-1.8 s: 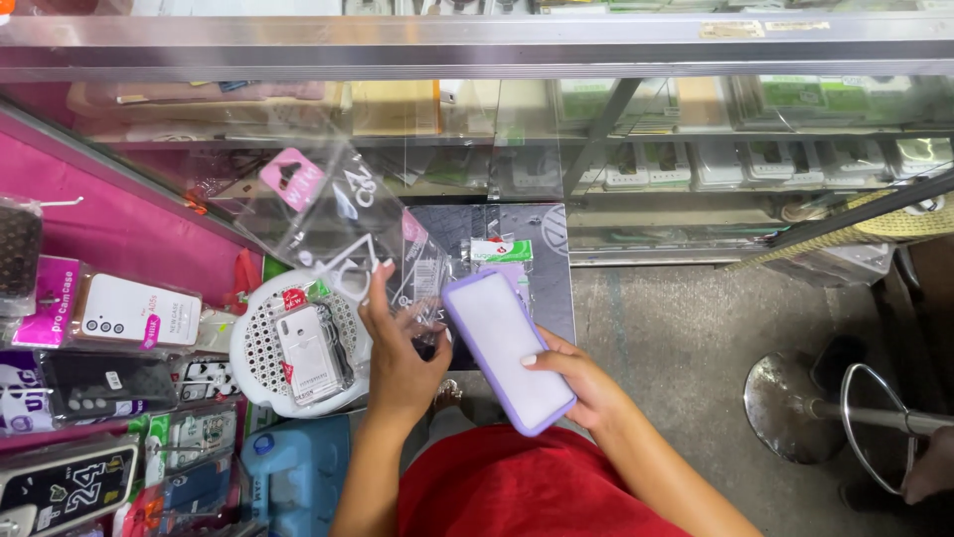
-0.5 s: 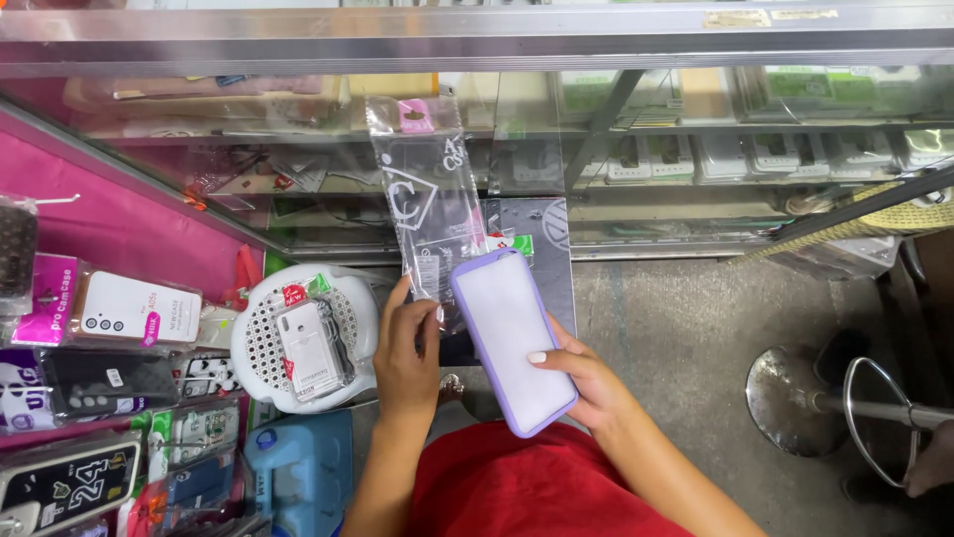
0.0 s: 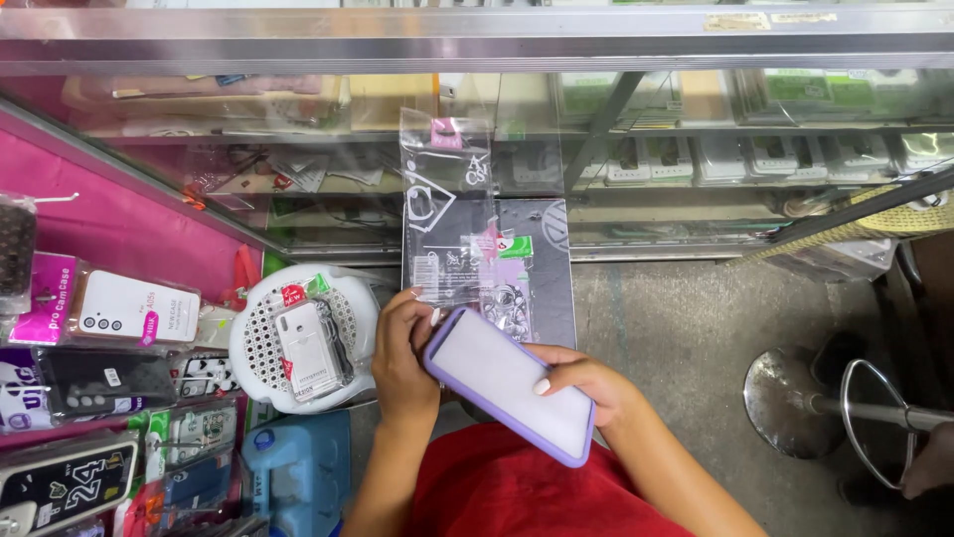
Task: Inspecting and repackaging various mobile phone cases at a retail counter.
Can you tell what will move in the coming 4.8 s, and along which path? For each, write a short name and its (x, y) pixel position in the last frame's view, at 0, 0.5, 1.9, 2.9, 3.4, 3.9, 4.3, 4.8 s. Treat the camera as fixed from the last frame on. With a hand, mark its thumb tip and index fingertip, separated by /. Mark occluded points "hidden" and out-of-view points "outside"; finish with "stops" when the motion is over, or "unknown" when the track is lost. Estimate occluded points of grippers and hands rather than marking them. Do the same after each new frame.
purple phone case with bow pattern: (510, 386) (501, 366) (502, 355) (445, 326) (439, 269) (488, 288) (517, 271) (504, 270)
clear plastic sleeve with hang tab: (447, 216) (426, 187) (375, 203) (436, 297) (438, 254) (486, 276) (516, 266) (504, 258)
left hand: (425, 316)/(420, 304) (412, 311)/(410, 302) (402, 337)/(404, 261) (512, 373)/(452, 279) (483, 350)/(482, 304) (475, 363)/(482, 315) (502, 390)/(495, 323) (495, 339)/(488, 337)
right hand: (547, 392)/(497, 360) (525, 380)/(496, 333) (529, 367)/(520, 323) (513, 367)/(491, 350) (545, 346)/(510, 318) (522, 372)/(522, 327) (574, 390)/(540, 328) (547, 335)/(538, 338)

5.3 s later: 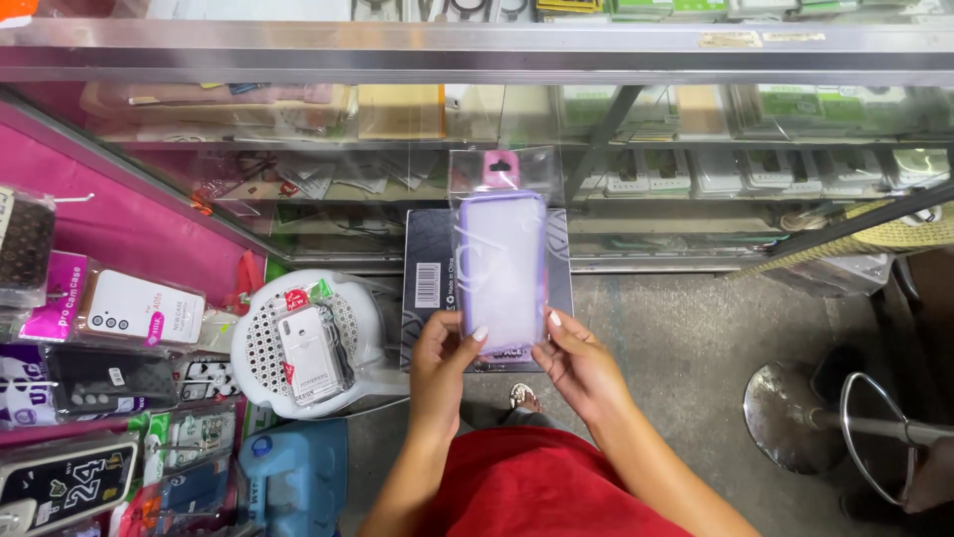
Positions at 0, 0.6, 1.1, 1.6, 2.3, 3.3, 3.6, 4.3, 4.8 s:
purple phone case with bow pattern: (501, 273) (529, 301) (507, 303) (504, 314) (517, 310) stops
clear plastic sleeve with hang tab: (501, 260) (531, 284) (507, 294) (503, 305) (516, 299) stops
clear phone case with card pocket: (312, 355) (312, 355) (312, 355) (312, 355) (291, 364) (326, 344) (386, 340) (503, 303) (484, 318)
clear plastic sleeve with hang tab: (310, 346) (310, 346) (310, 346) (310, 346) (289, 355) (324, 327) (385, 322) (503, 284) (477, 299)
left hand: (485, 335)/(479, 329) (500, 327)/(472, 283) (481, 314)/(477, 293) (456, 312)/(440, 301) (315, 389)/(286, 384) (340, 381)/(343, 361) (380, 379)/(385, 359) (452, 350)/(458, 322) (431, 328)/(490, 307)
right hand: (554, 320)/(539, 310) (566, 314)/(543, 298) (530, 294)/(529, 284) (524, 303)/(548, 289) (340, 355)/(346, 348) (413, 363)/(402, 348) (466, 366)/(453, 346) (549, 349)/(531, 328) (533, 376)/(536, 337)

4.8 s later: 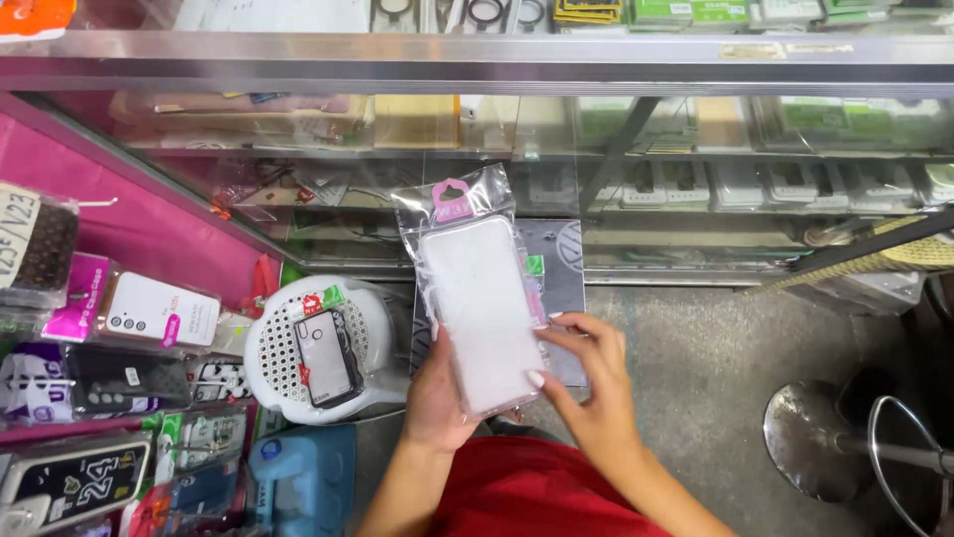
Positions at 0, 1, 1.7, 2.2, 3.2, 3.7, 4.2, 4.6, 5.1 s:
clear phone case with card pocket: (481, 315) (445, 317) (437, 322) (429, 337) (456, 374) (470, 385) (441, 372) (489, 340) (522, 327)
clear plastic sleeve with hang tab: (475, 295) (437, 303) (417, 306) (406, 325) (429, 370) (440, 387) (396, 374) (451, 343) (331, 328)
white foam insert: (481, 315) (446, 317) (438, 321) (430, 335) (456, 370) (469, 381) (440, 371) (489, 338) (521, 326)
left hand: (434, 327)/(494, 309) (400, 324)/(472, 292) (433, 390)/(464, 291) (420, 403)/(460, 303) (455, 433)/(404, 299) (484, 445)/(471, 320) (395, 414)/(405, 352) (377, 360)/(352, 301) (236, 348)/(233, 308)
right hand: (535, 379)/(539, 339) (528, 388)/(533, 379) (519, 386)/(514, 373) (522, 392)/(513, 379) (531, 383)/(526, 376) (541, 390)/(516, 369) (523, 384)/(508, 374) (554, 363)/(542, 331) (581, 343)/(577, 324)

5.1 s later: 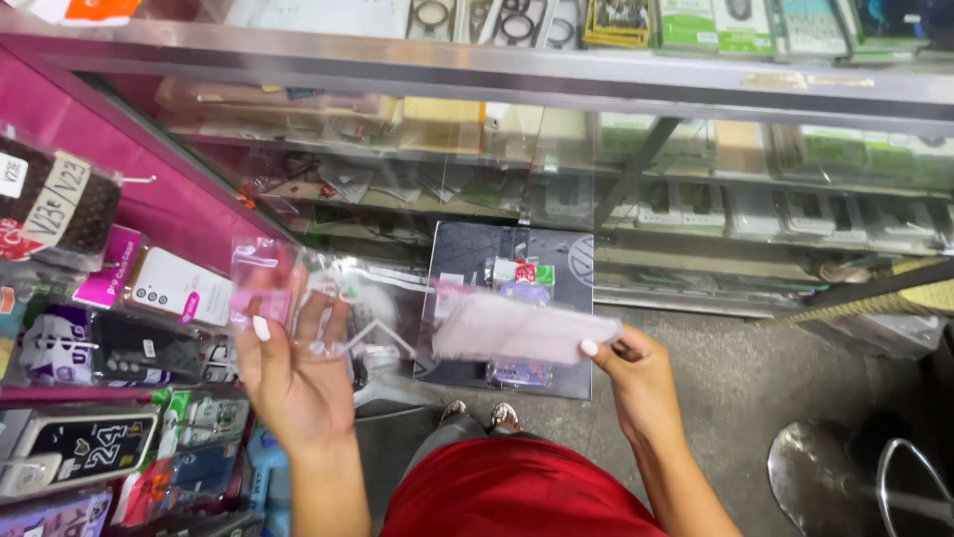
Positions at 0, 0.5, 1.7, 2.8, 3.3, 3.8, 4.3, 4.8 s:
clear phone case with card pocket: (525, 330) (479, 329) (565, 307) (505, 343) (520, 308) (534, 322) (531, 324) (510, 341)
clear plastic sleeve with hang tab: (343, 306) (321, 250) (452, 306) (461, 302) stops
white foam insert: (525, 330) (479, 329) (565, 307) (505, 343) (528, 360) (375, 344) (357, 344) (496, 343)
left hand: (251, 319)/(251, 282) (359, 296)/(376, 277) (443, 336)/(416, 301) (473, 324)/(461, 286) (515, 368)/(490, 320) (339, 330)/(288, 283) (321, 338)/(267, 290) (470, 333)/(449, 283)
right hand: (583, 351)/(580, 333) (536, 365)/(530, 345) (582, 374)/(588, 329) (559, 367)/(524, 359) (560, 366)/(523, 366) (581, 351)/(538, 348) (580, 351)/(533, 352) (558, 366)/(521, 355)

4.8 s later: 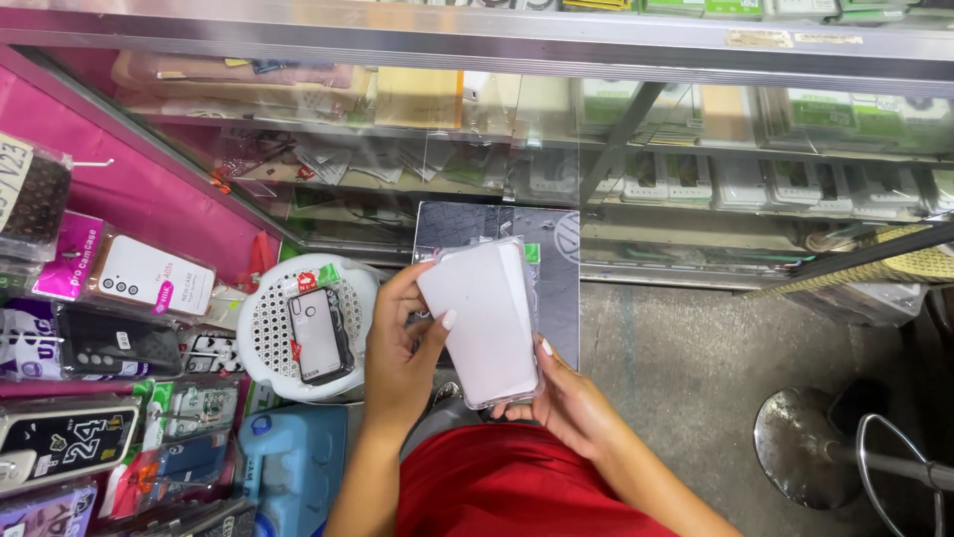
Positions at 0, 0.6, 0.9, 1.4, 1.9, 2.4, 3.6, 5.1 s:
clear phone case with card pocket: (496, 322) (482, 330) (491, 346) (528, 360) (530, 370) (486, 401) (538, 364) (530, 374)
white foam insert: (480, 325) (482, 330) (491, 349) hidden hidden hidden hidden hidden
left hand: (453, 316)/(429, 265) (466, 318)/(418, 254) (461, 325)/(460, 312) (484, 376)/(504, 332) (481, 364)/(501, 331) (493, 399)/(502, 367) (451, 390)/(448, 364) (453, 384)/(449, 359)
right hand: (545, 346)/(508, 337) (522, 360)/(497, 342) (521, 372)/(511, 341) (565, 364)/(553, 353) (555, 386)/(557, 372) (546, 365)/(551, 345) (601, 361)/(607, 357) (587, 369)/(594, 356)

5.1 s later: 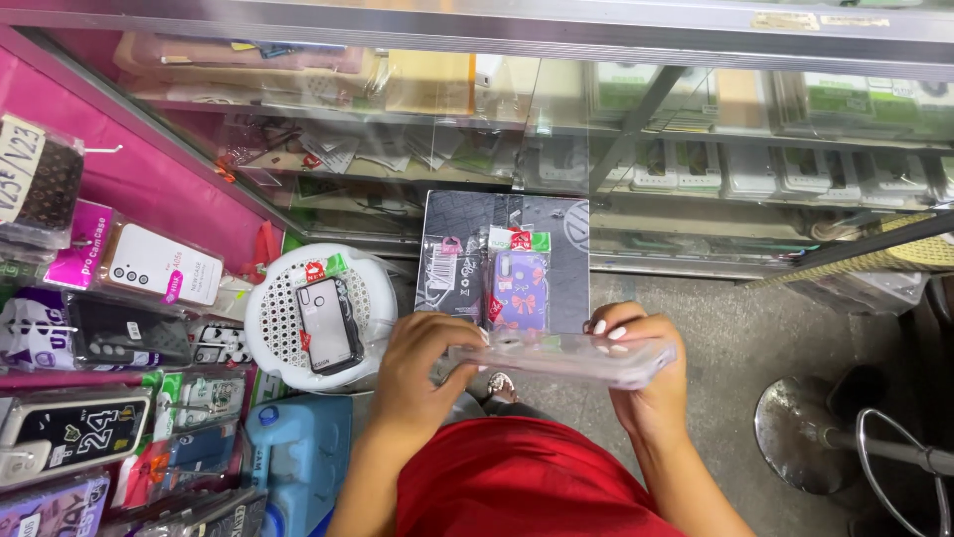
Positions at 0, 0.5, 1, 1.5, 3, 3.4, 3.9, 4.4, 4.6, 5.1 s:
clear phone case with card pocket: (555, 358) (552, 371) (549, 353) (559, 379) (542, 355) (536, 346) (537, 353) (496, 311) (509, 308) (495, 298)
left hand: (477, 368)/(474, 343) (523, 391)/(533, 374) (526, 390)/(536, 365) (543, 393)/(543, 369) (479, 375)/(479, 342) (467, 366)/(468, 335) (509, 355)/(518, 333) (491, 320)/(483, 302) (485, 317)/(495, 280) (453, 302)/(456, 282)
right hand: (612, 352)/(619, 340) (573, 375)/(579, 357) (583, 377)/(586, 366) (578, 383)/(582, 367) (600, 354)/(602, 338) (606, 354)/(606, 333) (550, 366)/(556, 342) (565, 331)/(612, 281) (508, 341)/(519, 274) (545, 302)/(517, 275)

